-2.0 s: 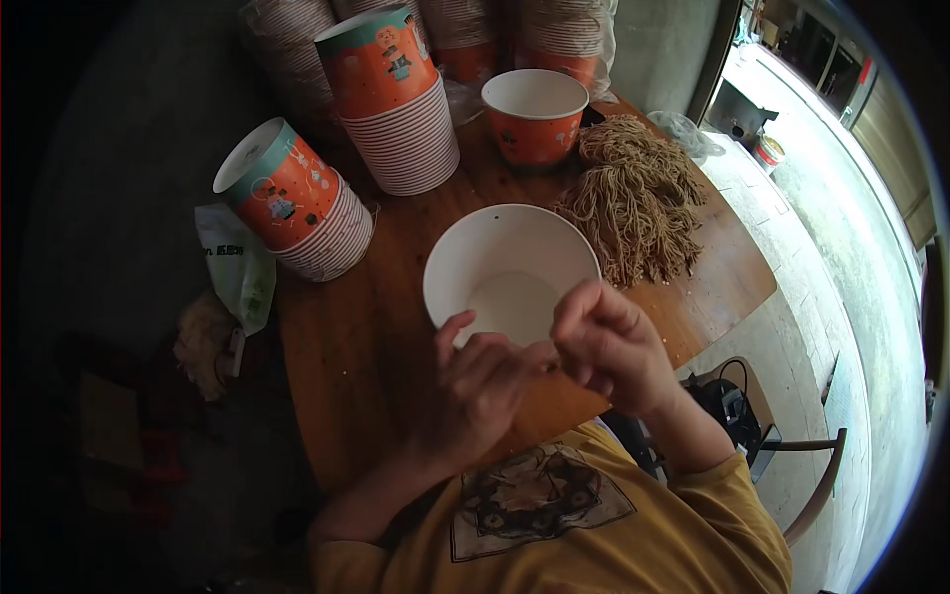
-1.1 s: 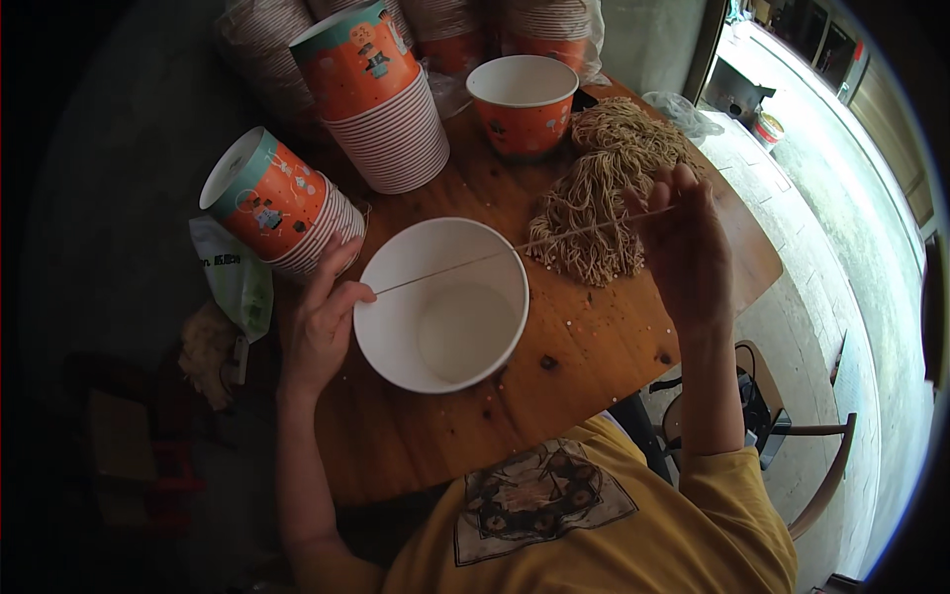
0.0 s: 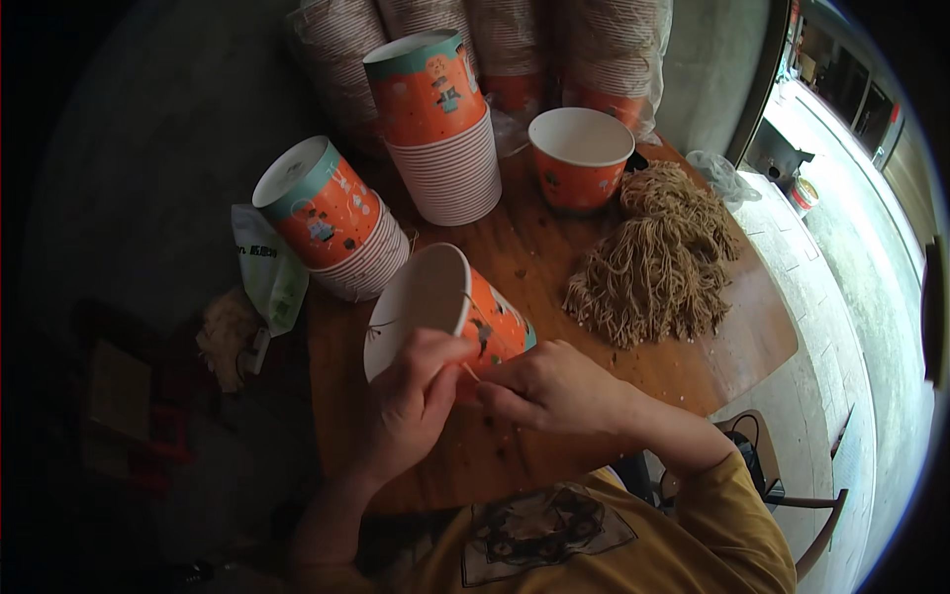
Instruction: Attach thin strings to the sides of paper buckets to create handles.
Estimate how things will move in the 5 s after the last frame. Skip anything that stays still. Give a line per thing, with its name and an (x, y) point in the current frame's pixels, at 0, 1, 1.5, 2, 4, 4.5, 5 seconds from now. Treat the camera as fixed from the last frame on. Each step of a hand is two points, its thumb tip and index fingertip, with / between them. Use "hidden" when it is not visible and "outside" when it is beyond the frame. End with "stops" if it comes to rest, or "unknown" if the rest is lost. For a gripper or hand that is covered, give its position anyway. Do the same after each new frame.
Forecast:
orange paper bucket with teal base: (450, 315) (430, 324) (424, 327) (426, 331) (414, 371) (440, 364) (448, 356)
thin tan string: (468, 304) (444, 290) (436, 312) (429, 316) (397, 370) (418, 357) (408, 352)
left hand: (454, 366)/(467, 335) (437, 354)/(428, 321) (420, 363)/(424, 311) (411, 376)/(426, 317) (471, 361)/(468, 360) (510, 368)/(514, 357) (511, 349)/(519, 343)
right hand: (489, 393)/(493, 392) (484, 346)/(492, 340) (475, 343)/(482, 335) (471, 350)/(477, 339) (506, 398)/(500, 386) (532, 396)/(531, 386) (537, 375)/(532, 364)

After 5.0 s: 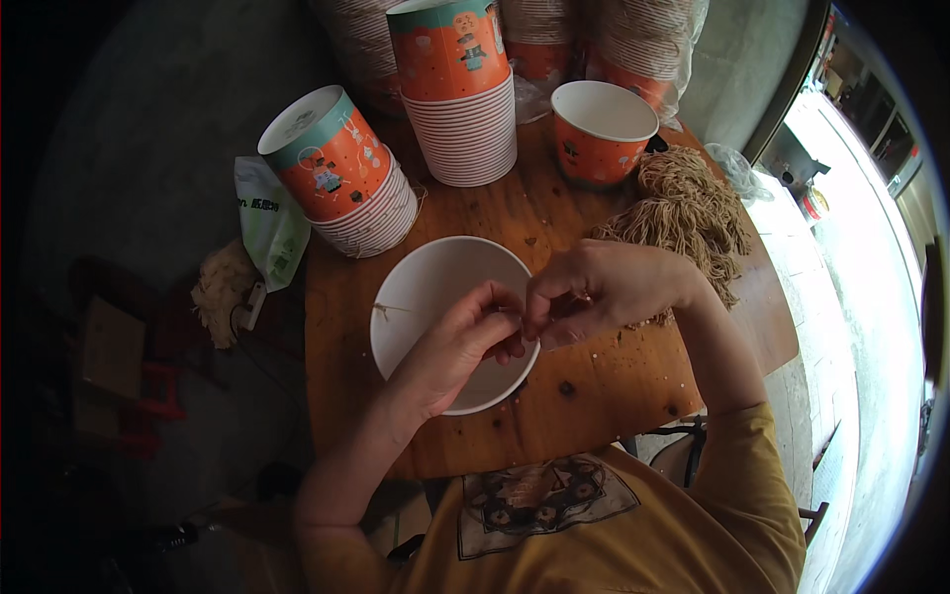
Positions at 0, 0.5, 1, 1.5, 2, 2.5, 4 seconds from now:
orange paper bucket with teal base: (453, 319) (475, 321) (474, 311) (479, 310) (477, 308) (480, 310) (486, 305)
thin tan string: (411, 312) (538, 328) (438, 299) (440, 304) (437, 303) (441, 303) (454, 307)
left hand: (520, 316)/(528, 311) (549, 342)/(556, 337) (558, 317)/(562, 317) (549, 313)/(555, 306) (547, 310)/(550, 305) (558, 316)/(558, 311) (561, 316)/(565, 311)
right hand: (546, 347)/(541, 334) (519, 325)/(528, 304) (568, 314)/(578, 296) (555, 342)/(572, 332) (579, 325)/(580, 315) (575, 320)/(572, 298) (575, 324)/(580, 316)

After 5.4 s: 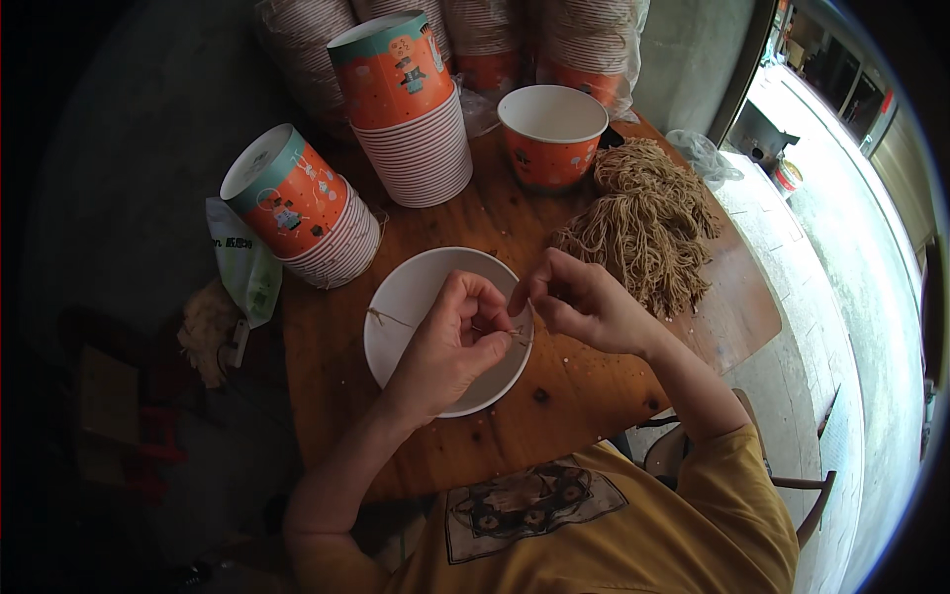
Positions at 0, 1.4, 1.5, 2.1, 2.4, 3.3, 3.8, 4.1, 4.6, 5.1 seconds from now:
thin tan string: (408, 325) (413, 319) (414, 320) (425, 321) (423, 322) (414, 321) (415, 320) (426, 322) stops
left hand: (505, 340)/(496, 304) (515, 338)/(506, 321) (517, 334)/(508, 319) (523, 325)/(527, 325) (519, 321)/(523, 322) (513, 327)/(512, 326) (511, 324)/(514, 329) (515, 329)/(522, 336) stops
right hand: (540, 311)/(537, 300) (531, 344)/(543, 340) (532, 343)/(544, 339) (533, 342)/(546, 339) (533, 342)/(543, 337) (532, 335)/(535, 332) (531, 337)/(537, 326) stops

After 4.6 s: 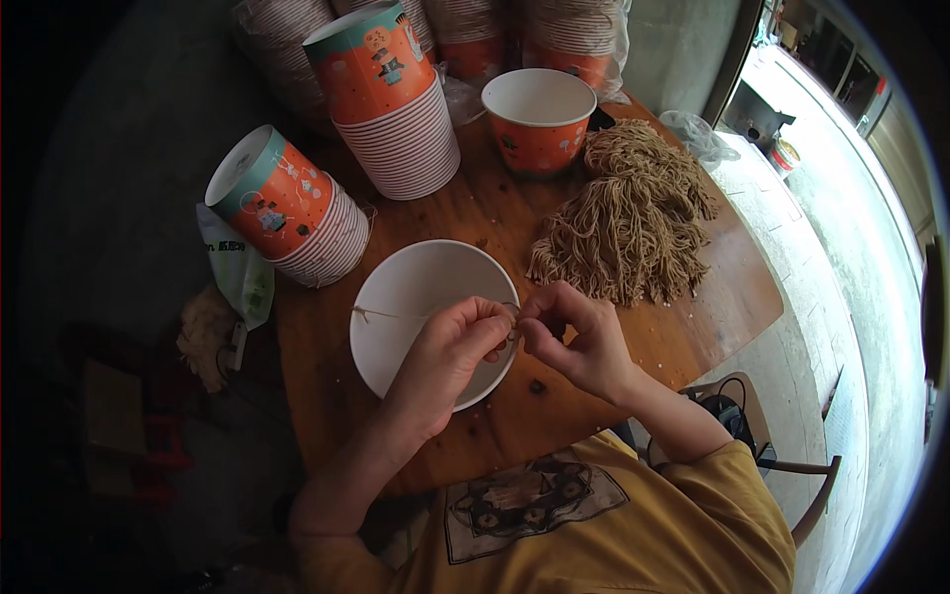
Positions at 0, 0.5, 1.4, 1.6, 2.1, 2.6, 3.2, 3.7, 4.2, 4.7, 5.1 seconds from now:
orange paper bucket with teal base: (433, 321) (436, 320) (436, 320) (434, 321) (433, 322) (434, 325) (440, 322) (439, 320) (440, 314) (438, 314) (391, 359)
thin tan string: (416, 316) (415, 316) (415, 318) (414, 320) (413, 320) (419, 319) (422, 314) (426, 307) (422, 312) (529, 338) (455, 278)
left hand: (504, 317)/(515, 323) (504, 317)/(514, 321) (505, 318)/(508, 322) (507, 321)/(509, 325) (508, 323)/(506, 328) (509, 325)/(509, 329) (518, 339)/(514, 326) (514, 327)/(507, 323) (508, 327)/(503, 326) (503, 393)/(481, 377) (513, 365)/(513, 341)
right hand: (528, 327)/(531, 320) (527, 330)/(533, 314) (533, 321)/(532, 311) (530, 327)/(533, 317) (538, 317)/(531, 323) (539, 315)/(534, 317) (537, 313)/(537, 312) (541, 318)/(543, 320) (553, 330)/(551, 325) (568, 304)/(558, 293) (533, 355)/(519, 351)

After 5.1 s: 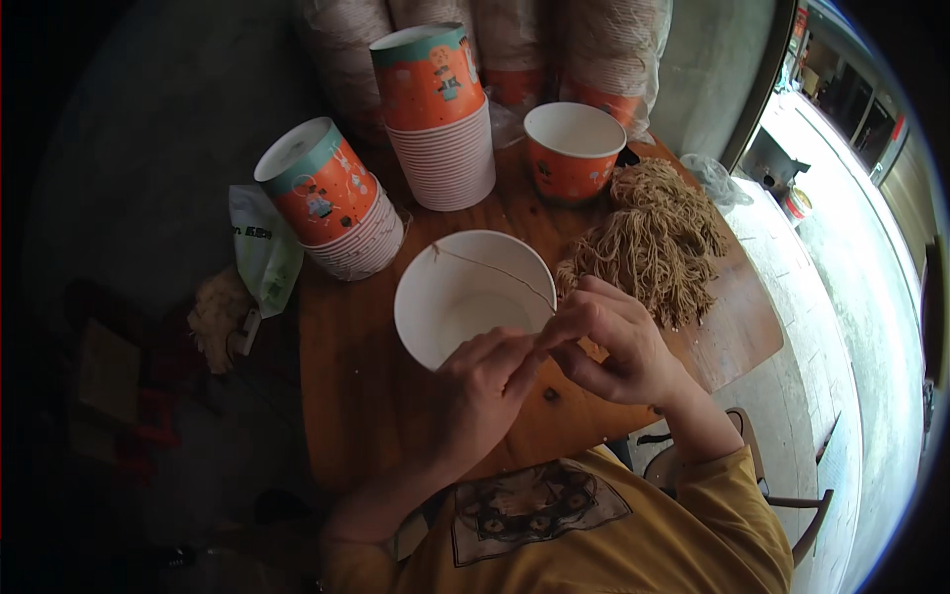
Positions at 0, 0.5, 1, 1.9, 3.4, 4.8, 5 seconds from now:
orange paper bucket with teal base: (475, 303) (504, 317) (462, 359) (333, 163) (319, 177) stops
orange paper bucket with teal base: (573, 151) (573, 151) (573, 151) (573, 151) (446, 282) (431, 276) (435, 276)
thin tan string: (502, 272) (497, 273) (446, 278) hidden hidden hidden hidden
thin tan string: hidden hidden hidden hidden (538, 295) (460, 305) (465, 309)
left hand: (539, 361)/(542, 339) (551, 375)/(556, 353) (472, 352)/(478, 330) (278, 186)/(295, 182) (415, 301)/(423, 280) (450, 315)/(454, 276) (456, 314)/(465, 279)
right hand: (562, 349)/(552, 340) (554, 364)/(543, 363) (584, 274)/(580, 259) (346, 95)/(343, 113) (558, 297)/(558, 290) (475, 306)/(491, 294) (477, 313)/(487, 296)

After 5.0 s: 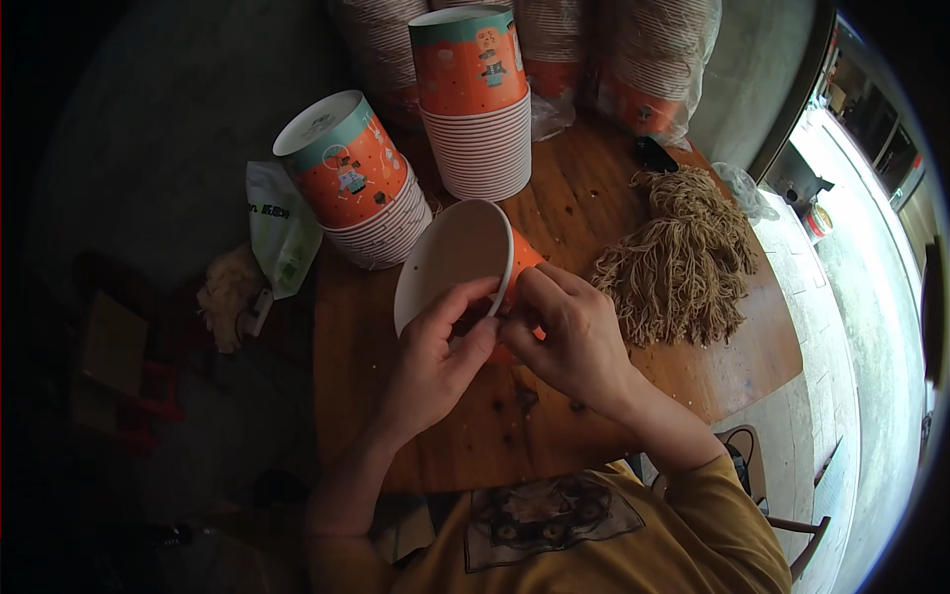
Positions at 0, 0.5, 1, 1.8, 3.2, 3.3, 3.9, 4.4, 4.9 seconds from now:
orange paper bucket with teal base: (466, 276) (488, 292) (516, 291) (521, 296) (539, 303) stops
thin tan string: (500, 316) (546, 340) (583, 361) (591, 316) (622, 299) (624, 302) (628, 312) (612, 332) (618, 333)
left hand: (491, 322)/(503, 284) (547, 325)/(548, 313) (574, 330)/(570, 324) (581, 292)/(585, 291) (617, 314)/(622, 318) (615, 319)/(622, 320) (612, 334)/(610, 316) (605, 337)/(603, 313) (609, 338)/(610, 326)
right hand: (513, 322)/(526, 304) (565, 340)/(575, 335) (589, 338)/(596, 337) (605, 359)/(600, 342) (623, 345)/(632, 339) (612, 362)/(624, 350) (636, 331)/(642, 323) (625, 341)/(633, 332) (624, 339)/(636, 331)

